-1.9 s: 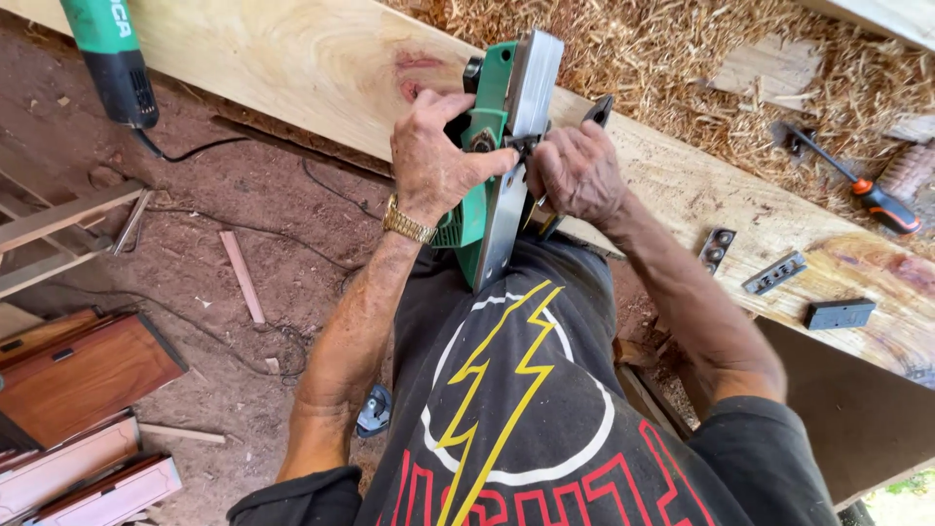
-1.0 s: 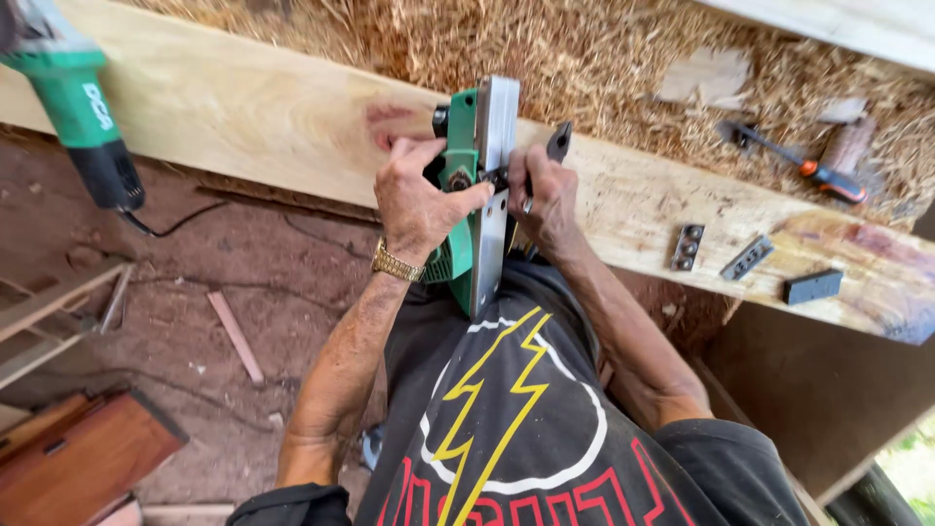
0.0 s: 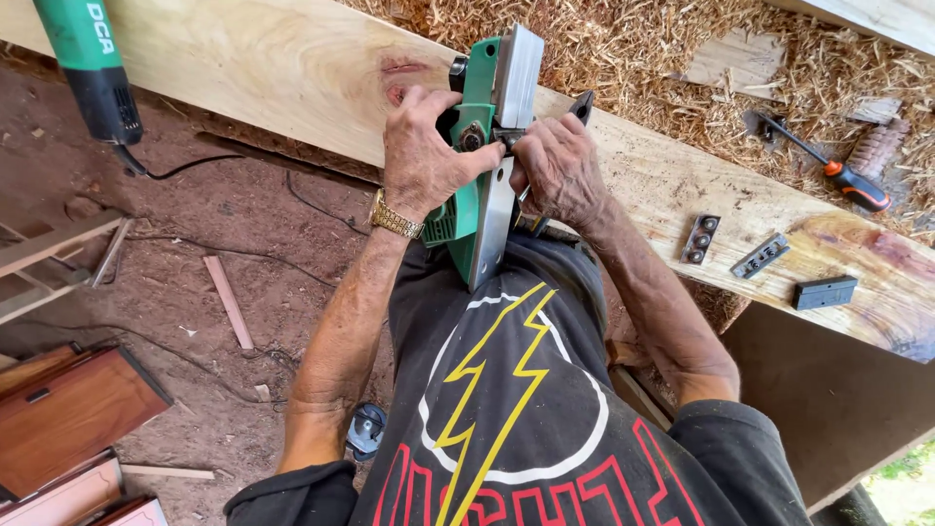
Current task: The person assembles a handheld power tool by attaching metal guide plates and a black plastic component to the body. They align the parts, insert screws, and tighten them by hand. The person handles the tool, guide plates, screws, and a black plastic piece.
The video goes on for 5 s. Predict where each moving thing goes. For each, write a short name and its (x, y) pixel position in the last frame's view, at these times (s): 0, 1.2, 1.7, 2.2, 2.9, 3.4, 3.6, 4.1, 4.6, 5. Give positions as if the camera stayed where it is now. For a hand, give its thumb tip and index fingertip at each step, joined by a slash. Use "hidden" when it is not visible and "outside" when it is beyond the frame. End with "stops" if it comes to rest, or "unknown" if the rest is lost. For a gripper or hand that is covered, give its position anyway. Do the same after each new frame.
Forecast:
green electric hand planer: (488, 152) (487, 153) (486, 154) (484, 151) (485, 149) (486, 153) (485, 152) (471, 146) (467, 151) (479, 159)
metal T-handle socket wrench: (520, 152) (514, 159) (505, 140) (517, 159) (503, 143) (504, 161) (505, 141) (505, 147) (512, 149) (528, 172)
left hand: (495, 148)/(460, 101) (485, 157)/(455, 98) (485, 159)/(453, 97) (483, 155)/(450, 96) (486, 154)/(450, 94) (482, 154)/(451, 98) (485, 155)/(452, 95) (473, 150)/(438, 94) (470, 153)/(437, 98) (486, 149)/(446, 103)
right hand: (526, 162)/(525, 149) (512, 165)/(515, 149) (513, 164)/(513, 153) (535, 130)/(533, 138) (522, 172)/(504, 148) (493, 174)/(513, 154) (508, 146)/(520, 138) (499, 115)/(512, 142) (522, 129)/(530, 147) (530, 169)/(530, 147)

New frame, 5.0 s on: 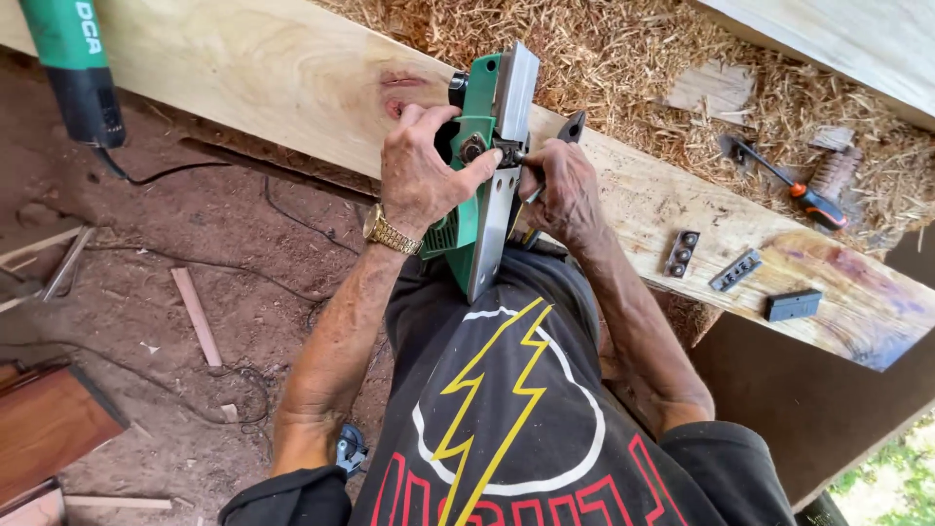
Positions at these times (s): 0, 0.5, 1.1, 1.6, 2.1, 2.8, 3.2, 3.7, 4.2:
metal T-handle socket wrench: (532, 178) (517, 146) (504, 140) (509, 148) (514, 155) (661, 209) stops
left hand: (493, 156)/(455, 112) (495, 151)/(460, 110) (492, 150)/(456, 108) (486, 155)/(456, 109) (480, 157)/(450, 111) (466, 184)/(438, 154) (480, 187)/(441, 160) (469, 145)/(413, 103) (462, 151)/(424, 99)
right hand: (530, 178)/(532, 157) (521, 165)/(523, 151) (531, 171)/(519, 161) (509, 147)/(527, 159) (518, 129)/(528, 154) (520, 201)/(538, 163) (498, 204)/(520, 162) (485, 212)/(507, 181) (727, 278)/(762, 261)

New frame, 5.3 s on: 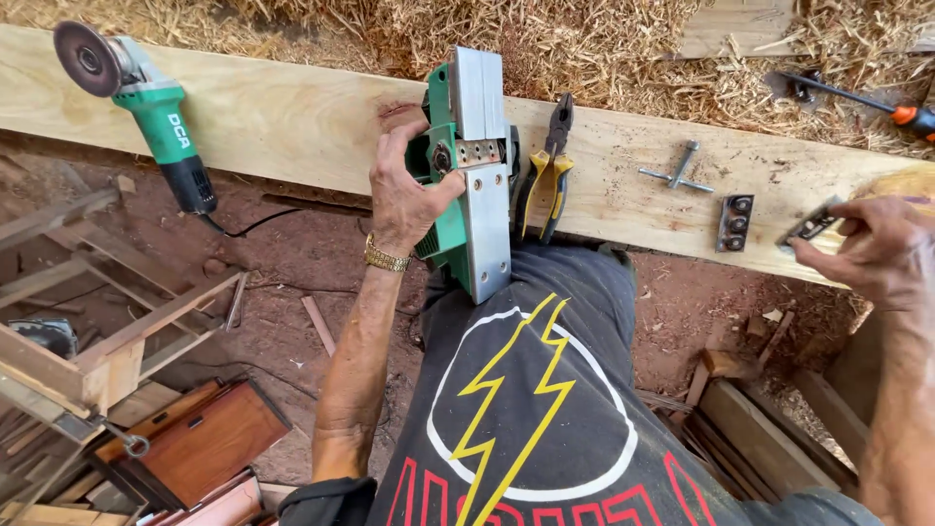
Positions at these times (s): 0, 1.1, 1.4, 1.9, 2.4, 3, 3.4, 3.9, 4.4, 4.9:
green electric hand planer: (467, 172) (474, 171) (476, 170) (478, 166) (476, 167) (478, 211) (429, 234) (435, 234) (444, 235) (445, 237)
grey planer blade with guide plate: (811, 225) (491, 152) (492, 151) (494, 148) (494, 148) (484, 198) (442, 230) (450, 229) (452, 237) (459, 240)
left hand: (457, 171)/(427, 124) (401, 142)/(404, 122) (408, 139)/(410, 124) (411, 138)/(416, 125) (455, 170)/(410, 149) (433, 257)/(428, 207) (412, 245)/(386, 155) (432, 230)/(424, 180) (433, 242)/(428, 176) (441, 241)/(422, 175)
right hand: (802, 245)/(841, 223) (495, 158)/(518, 155) (496, 153)/(515, 156) (493, 152)/(513, 155) (506, 157)/(511, 147) (478, 207)/(518, 147) (436, 239)/(484, 177) (464, 243)/(488, 194) (497, 239)/(510, 193) (486, 231)/(509, 194)

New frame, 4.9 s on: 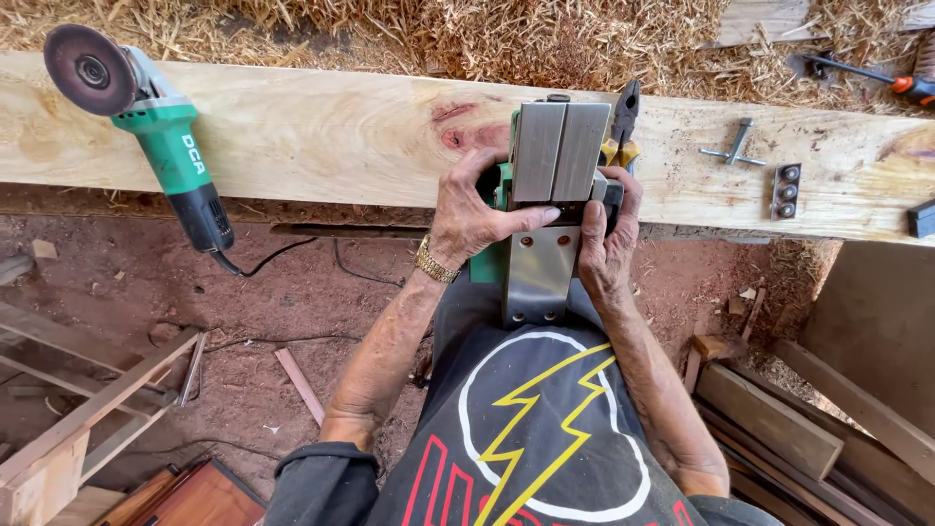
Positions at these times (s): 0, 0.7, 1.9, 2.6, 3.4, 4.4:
green electric hand planer: (546, 213) (536, 206) (518, 197) (529, 206) (541, 213) (538, 217)
grey planer blade with guide plate: (565, 213) (547, 203) (529, 195) (539, 203) (544, 209) (541, 219)
dark clamp plate with three bolts: (786, 191) (786, 191) (733, 194) (551, 247) (556, 251) (545, 262)
left hand: (549, 214)/(522, 156) (532, 212)/(514, 156) (510, 204)/(497, 149) (513, 210)/(501, 169) (505, 217)/(506, 164) (522, 230)/(505, 174)
right hand: (593, 202)/(606, 170) (547, 208)/(592, 161) (736, 210)/(778, 169) (555, 243)/(583, 219) (533, 281)/(599, 223) (526, 288)/(563, 217)

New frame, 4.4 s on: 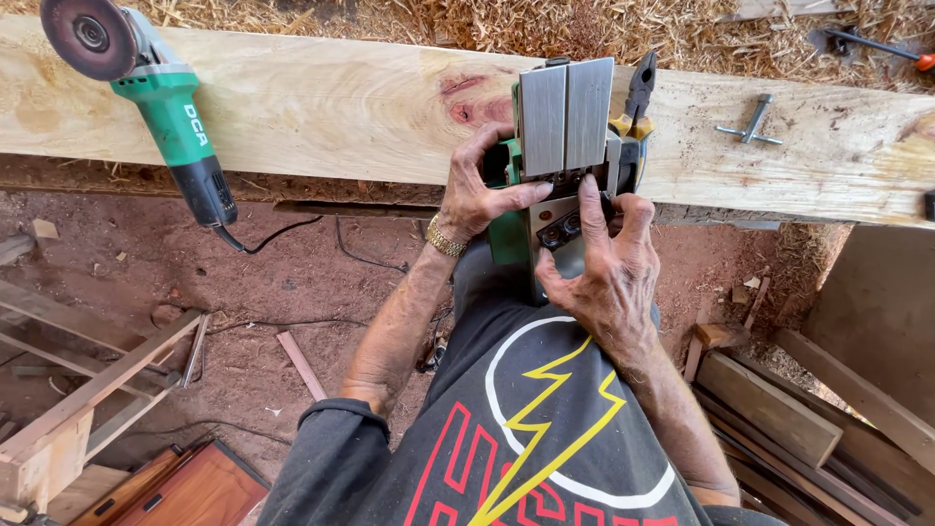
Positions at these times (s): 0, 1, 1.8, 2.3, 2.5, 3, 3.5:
green electric hand planer: (561, 181) (562, 183) (560, 180) (557, 176) (557, 175) (542, 175) (525, 174)
dark clamp plate with three bolts: (567, 228) (553, 227) (557, 190) (561, 180) (560, 176) (563, 172) (562, 168)
left hand: (545, 193)/(528, 138) (540, 193)/(527, 131) (515, 193)/(523, 135) (554, 190)/(528, 132) (553, 181)/(525, 131) (547, 176)/(526, 131) (525, 171)/(507, 138)
right hand: (547, 253)/(590, 175) (544, 255)/(587, 180) (520, 205)/(610, 162) (533, 200)/(606, 159) (532, 196)/(607, 159) (730, 179)/(748, 173) (840, 179)/(853, 171)

